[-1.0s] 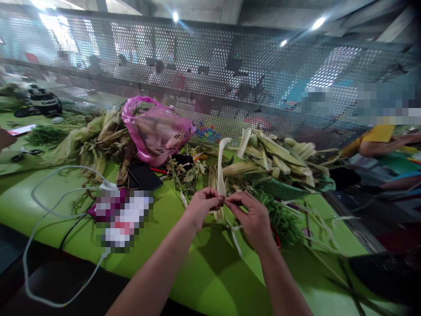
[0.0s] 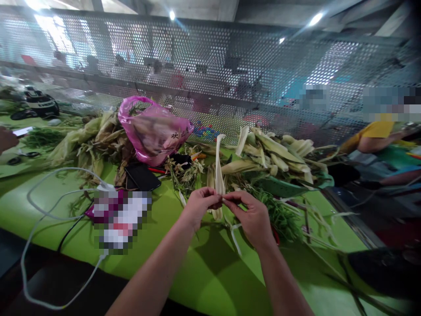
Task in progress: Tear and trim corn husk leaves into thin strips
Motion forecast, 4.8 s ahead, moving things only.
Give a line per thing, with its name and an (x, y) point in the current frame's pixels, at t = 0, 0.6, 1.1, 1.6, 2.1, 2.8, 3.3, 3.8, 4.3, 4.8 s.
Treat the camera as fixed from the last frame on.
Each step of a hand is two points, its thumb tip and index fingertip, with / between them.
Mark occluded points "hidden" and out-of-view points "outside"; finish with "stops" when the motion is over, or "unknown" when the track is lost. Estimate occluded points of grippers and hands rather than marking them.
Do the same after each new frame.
pale corn husk strip: (218, 171) (228, 173) (220, 177) (223, 175) (222, 175) (218, 177) (222, 179) (218, 183) (222, 178) (215, 181)

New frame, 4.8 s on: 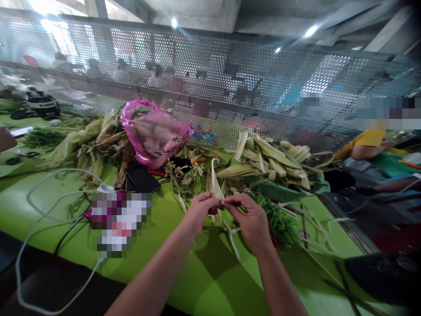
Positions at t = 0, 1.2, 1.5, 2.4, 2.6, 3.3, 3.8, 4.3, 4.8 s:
pale corn husk strip: (215, 184) (224, 184) (217, 184) (238, 187) (241, 187) (228, 181) (221, 178) (217, 177) (224, 184)
scissors with yellow and red handles: (274, 242) (274, 242) (274, 242) (274, 242) (274, 242) (244, 226) (248, 224) (243, 236) (229, 230)
left hand: (221, 202)/(218, 206) (226, 200)/(221, 204) (220, 200)/(217, 205) (228, 199)/(224, 204) (229, 198)/(223, 201) (214, 190)/(212, 192) (209, 189)/(207, 191) (207, 187)/(205, 190) (214, 191)/(211, 195)
right hand: (227, 203)/(225, 203) (228, 202)/(228, 203) (226, 204)/(225, 201) (229, 201)/(230, 201) (230, 199)/(231, 201) (255, 224)/(253, 219) (259, 233)/(251, 215) (242, 238)/(242, 220) (229, 231)/(229, 215)

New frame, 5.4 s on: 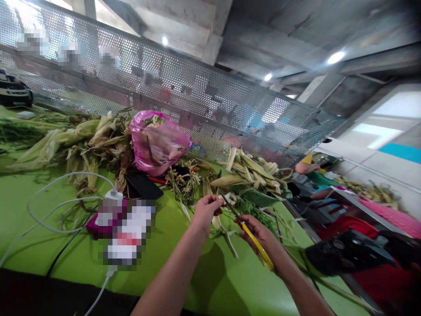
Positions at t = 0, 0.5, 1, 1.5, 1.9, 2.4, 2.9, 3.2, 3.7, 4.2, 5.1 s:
pale corn husk strip: (220, 200) (223, 201) (229, 206) (236, 212) (248, 216) (252, 218) (236, 209) (232, 207) (246, 208) (238, 211) (235, 215)
scissors with yellow and red handles: (245, 228) (252, 232) (290, 243) stops
green stem with husk ribbon: (229, 240) (229, 240) (229, 240) (229, 240) (228, 238) (234, 236) (224, 214) (223, 213) (232, 214) (225, 218) (222, 222)
left hand: (226, 199)/(220, 202) (229, 202)/(222, 204) (235, 206)/(228, 208) (239, 212)/(234, 213) (226, 235)/(231, 232) (233, 234)/(237, 231) (231, 217)/(229, 207) (234, 216)/(230, 207) (237, 221)/(237, 207) (237, 217)/(234, 216) (238, 215)/(232, 219)
right hand: (237, 230)/(236, 221) (252, 227)/(247, 220) (233, 209)/(232, 210) (240, 215)/(237, 216) (253, 219)/(251, 220) (256, 222)/(252, 222) (245, 215)/(242, 215) (238, 209)/(236, 210) (251, 209)/(247, 209) (244, 214)/(242, 215) (242, 217)/(241, 219)

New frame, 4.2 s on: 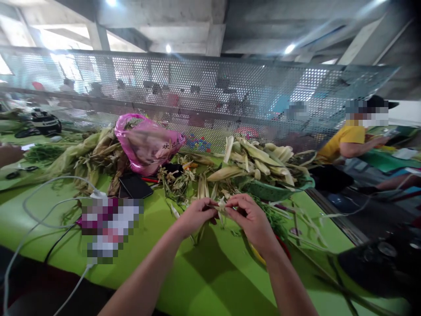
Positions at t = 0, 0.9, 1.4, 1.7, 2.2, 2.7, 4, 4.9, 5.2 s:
green stem with husk ribbon: (212, 213) (207, 218) (203, 218) (207, 217) (209, 215) stops
left hand: (219, 211)/(219, 210) (221, 209)/(216, 214) (217, 202)/(212, 208) (221, 205)/(217, 210) (223, 211)/(221, 212) (221, 207)/(216, 209) (216, 207)/(214, 207) (223, 209)/(220, 211) (216, 205)/(214, 207)
right hand: (227, 208)/(226, 209) (224, 210)/(224, 214) (218, 211)/(215, 210) (222, 207)/(222, 207) (223, 207)/(225, 207) (223, 208)/(223, 208) (218, 207)/(220, 208) (222, 205)/(223, 207) (240, 198)/(238, 198)

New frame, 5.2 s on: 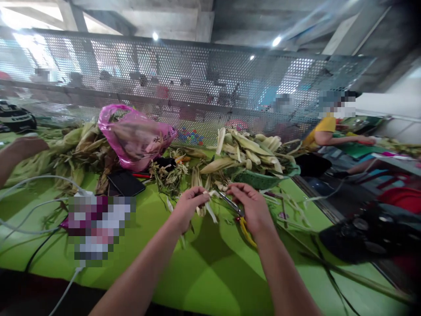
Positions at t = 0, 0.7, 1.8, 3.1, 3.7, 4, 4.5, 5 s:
pale corn husk strip: (209, 195) (195, 185) (169, 179) (195, 185) (190, 183) (191, 183) (206, 197) (198, 189)
scissors with yellow and red handles: (240, 215) (242, 219) (205, 192) (179, 186) stops
green stem with husk ribbon: (203, 205) (190, 197) (168, 192) (188, 199) (184, 198) (185, 197) (195, 210) (189, 203)
thin green plant strand: hidden hidden hidden (224, 198) (263, 181) (251, 186) (222, 183) (242, 180)
left hand: (210, 196)/(208, 198) (195, 186)/(194, 188) (167, 173)/(166, 176) (195, 187)/(193, 188) (190, 185)/(189, 185) (192, 186)/(190, 186) (206, 198)/(204, 197) (198, 189)/(196, 191)
right hand: (233, 188)/(231, 188) (236, 205)/(235, 204) (206, 193)/(207, 185) (225, 197)/(226, 195) (266, 182)/(265, 177) (256, 188)/(255, 184) (229, 186)/(226, 181) (247, 185)/(243, 180)

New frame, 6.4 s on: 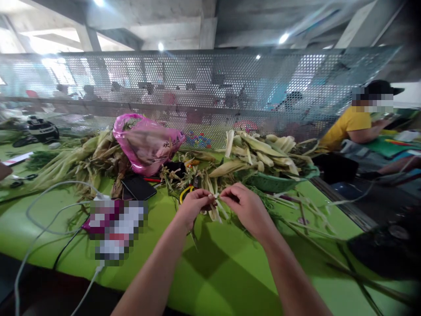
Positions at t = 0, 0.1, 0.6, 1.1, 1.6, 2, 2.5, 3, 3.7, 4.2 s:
pale corn husk strip: (216, 197) (216, 198) hidden hidden hidden (214, 196) (210, 196) (219, 201) (208, 195) (210, 198)
left hand: (216, 197)/(212, 199) (216, 198)/(212, 200) (225, 210)/(222, 210) (212, 191)/(208, 193) (216, 201)/(217, 205) (216, 197)/(214, 197) (208, 196)/(209, 195) (219, 204)/(218, 204) (209, 190)/(204, 192) (211, 196)/(209, 195)
right hand: (222, 196)/(222, 199) (222, 197)/(223, 200) (223, 198)/(223, 200) (219, 196)/(215, 197) (221, 197)/(219, 199) (220, 195)/(219, 196) (216, 199)/(212, 200) (220, 195)/(222, 197) (216, 201)/(211, 202) (216, 200)/(211, 200)

